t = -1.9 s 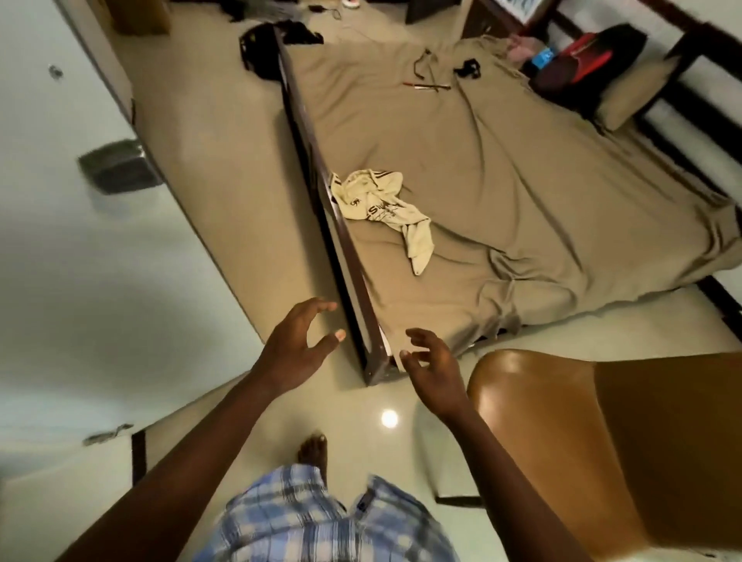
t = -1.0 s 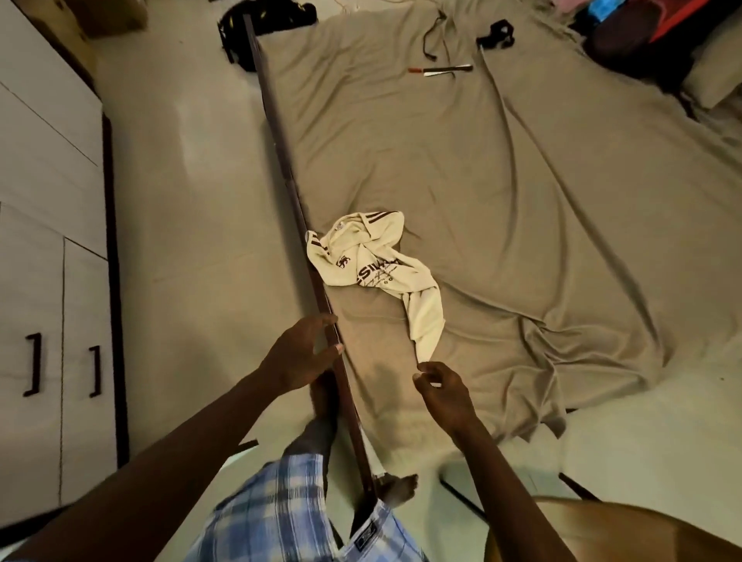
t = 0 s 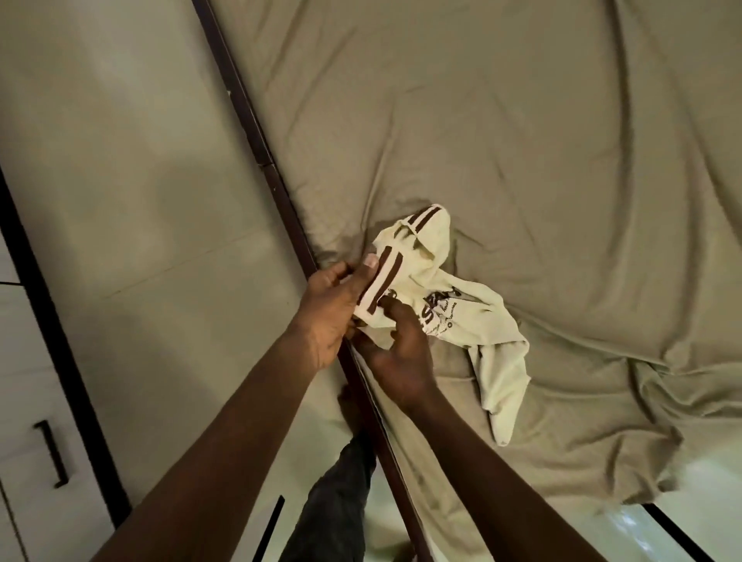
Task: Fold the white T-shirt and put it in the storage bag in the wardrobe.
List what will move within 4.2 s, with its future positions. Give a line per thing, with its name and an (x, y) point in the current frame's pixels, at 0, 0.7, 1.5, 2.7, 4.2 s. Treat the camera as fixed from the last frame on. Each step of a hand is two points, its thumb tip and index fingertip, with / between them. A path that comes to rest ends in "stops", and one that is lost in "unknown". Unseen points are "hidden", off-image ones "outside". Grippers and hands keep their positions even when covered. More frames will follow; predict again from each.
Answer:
white printed T-shirt: (438, 299) outside outside (511, 375) (503, 369)
right hand: (350, 331)/(367, 298) outside outside (509, 282)/(538, 264) (657, 281)/(677, 280)

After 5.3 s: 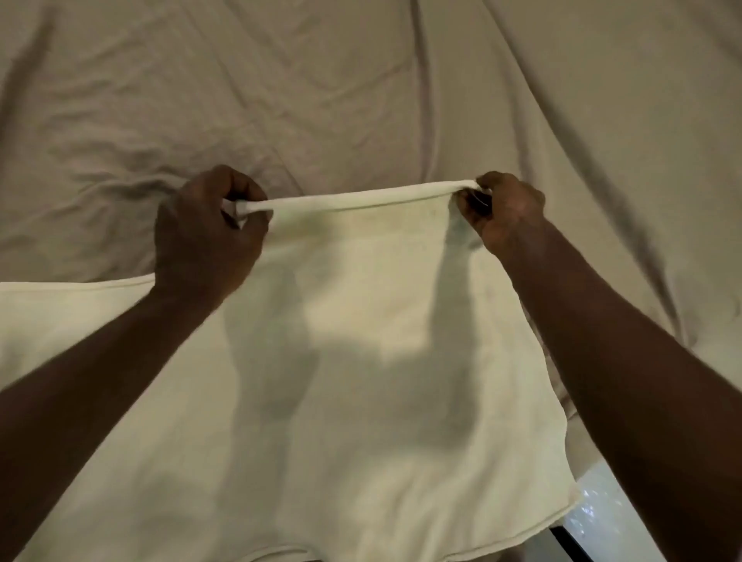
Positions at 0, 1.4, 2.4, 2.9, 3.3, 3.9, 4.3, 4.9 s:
white printed T-shirt: (330, 388) (319, 448) (278, 469) (269, 462) (311, 446) (355, 430) (347, 429) (344, 424)
left hand: (260, 212)/(258, 205) (59, 347)/(81, 307) outside (99, 422)/(113, 372) (354, 329)/(345, 305) (375, 282)/(357, 289) (378, 278)/(347, 271) (352, 423)/(366, 402)
right hand: (474, 187)/(477, 187) (260, 392)/(244, 336) (296, 431)/(261, 377) (323, 379)/(331, 368) (487, 340)/(526, 352) (526, 284)/(517, 303) (507, 281)/(512, 275) (483, 376)/(502, 335)

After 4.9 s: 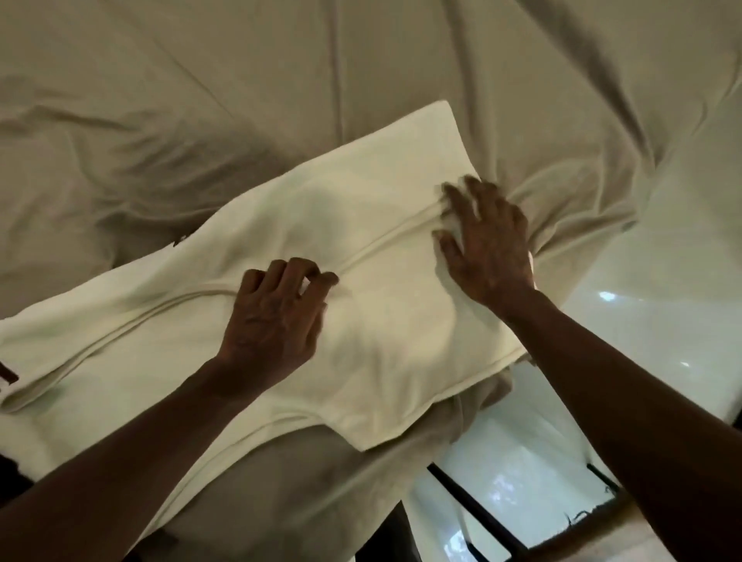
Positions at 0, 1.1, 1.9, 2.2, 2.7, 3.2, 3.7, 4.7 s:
white printed T-shirt: (313, 307) (286, 317) (252, 297) (231, 314) (213, 315) (232, 308) (246, 308) (228, 332)
left hand: (319, 302)/(327, 280) (286, 322)/(292, 308) (171, 549)/(167, 495) (78, 510)/(88, 499) (57, 488)/(42, 435) (206, 412)/(198, 376) (298, 305)/(264, 250) (318, 314)/(289, 265)
right hand: (441, 233)/(452, 187) (529, 207)/(526, 200) (270, 348)/(228, 303) (258, 284)/(259, 281) (232, 322)/(254, 274) (239, 365)/(257, 290) (439, 214)/(484, 185) (330, 282)/(329, 258)

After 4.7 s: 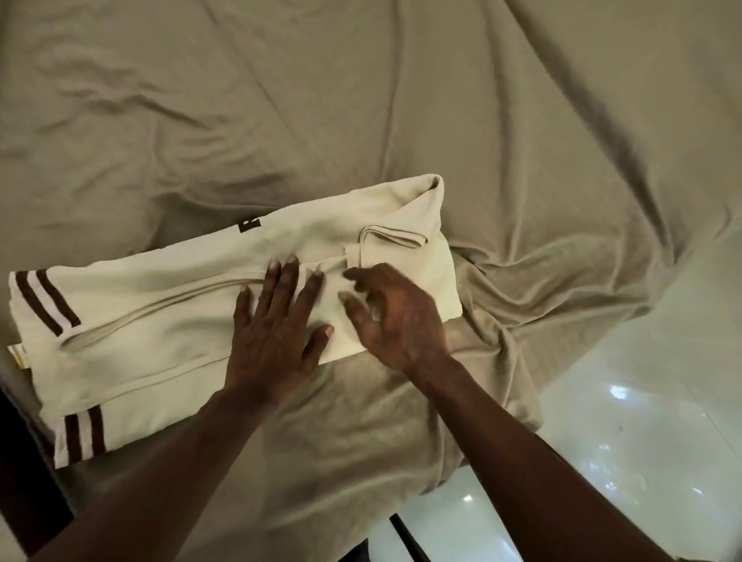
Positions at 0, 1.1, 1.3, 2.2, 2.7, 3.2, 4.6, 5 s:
white printed T-shirt: (238, 319) (250, 301) (252, 300) (207, 306) (213, 321) (265, 299) (267, 291) (281, 293)
left hand: (324, 324)/(309, 272) (387, 291)/(385, 315) (379, 259)/(347, 268) (298, 215)/(329, 237) (229, 294)/(221, 283) (285, 299)/(252, 255) (213, 288)/(202, 266) (252, 204)/(238, 202)
right hand: (343, 293)/(347, 272) (437, 259)/(444, 254) (441, 257)/(444, 250) (314, 282)/(320, 237) (286, 281)/(321, 270) (332, 263)/(348, 251) (359, 320)/(362, 312) (366, 310)/(358, 298)

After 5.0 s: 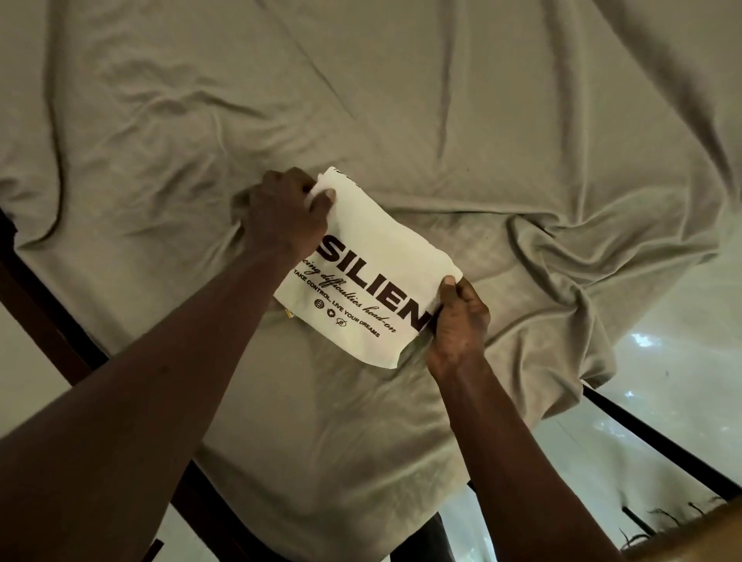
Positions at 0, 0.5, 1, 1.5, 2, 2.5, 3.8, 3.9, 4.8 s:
left hand: (329, 190)/(310, 190) (333, 251)/(304, 262) unknown
right hand: (444, 282)/(437, 272) (402, 282)/(437, 292) (358, 517)/(307, 480) unknown

